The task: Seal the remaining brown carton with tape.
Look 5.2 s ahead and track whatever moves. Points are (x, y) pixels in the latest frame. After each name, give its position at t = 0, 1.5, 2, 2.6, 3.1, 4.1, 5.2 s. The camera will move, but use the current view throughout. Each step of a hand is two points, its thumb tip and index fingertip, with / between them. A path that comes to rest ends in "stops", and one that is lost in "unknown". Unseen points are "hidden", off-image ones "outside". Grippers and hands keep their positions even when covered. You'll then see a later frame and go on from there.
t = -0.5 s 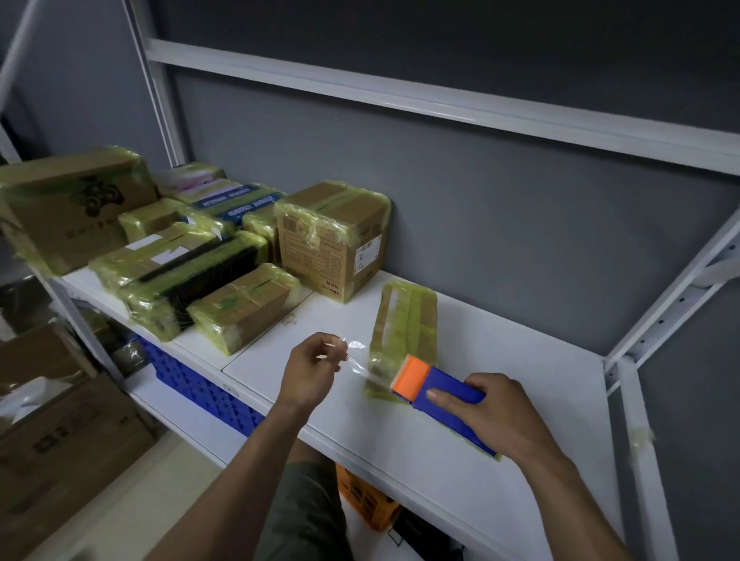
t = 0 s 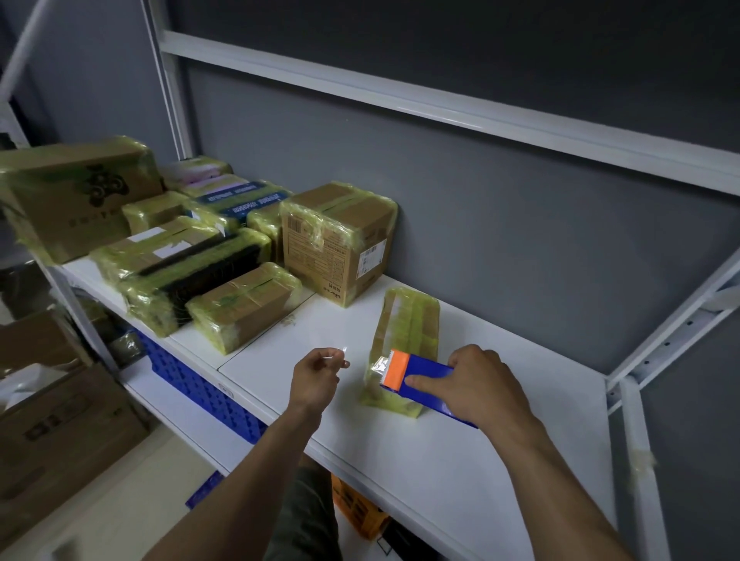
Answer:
blue and orange tape dispenser: (428, 384) (447, 390) (472, 388) (468, 388) (477, 396) (472, 402) (478, 425)
left hand: (341, 350)/(342, 356) (385, 375)/(394, 357) (381, 372)/(400, 360) (394, 386)/(412, 362) (376, 366)/(397, 361) (399, 376)/(403, 366) (401, 388)/(408, 382)
right hand: (408, 381)/(448, 375) (427, 387)/(467, 388) (453, 389)/(495, 387) (448, 388)/(486, 386) (451, 392)/(488, 396) (447, 395)/(487, 408) (456, 416)/(492, 432)

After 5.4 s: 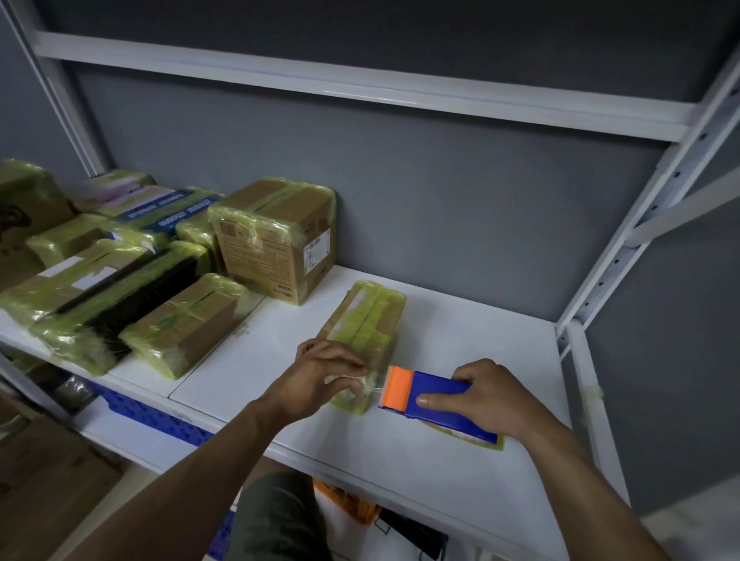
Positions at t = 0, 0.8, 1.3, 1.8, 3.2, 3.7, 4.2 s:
blue and orange tape dispenser: (441, 403) (426, 403) (409, 397) (404, 394) (427, 365) (402, 349) (413, 372)
small brown carton wrapped in yellow tape: (361, 342) (356, 342) (357, 339) (352, 339) (339, 268) (333, 271) (333, 271)
left hand: (358, 378)/(365, 370) (371, 386)/(368, 370) (371, 387)/(367, 368) (370, 385)/(367, 368) (350, 295)/(326, 258) (369, 331)/(387, 349) (429, 347)/(399, 355)
right hand: (416, 400)/(450, 405) (403, 401)/(441, 397) (387, 392)/(430, 393) (388, 388)/(425, 384) (434, 340)/(434, 375) (425, 328)/(396, 337) (417, 391)/(414, 398)

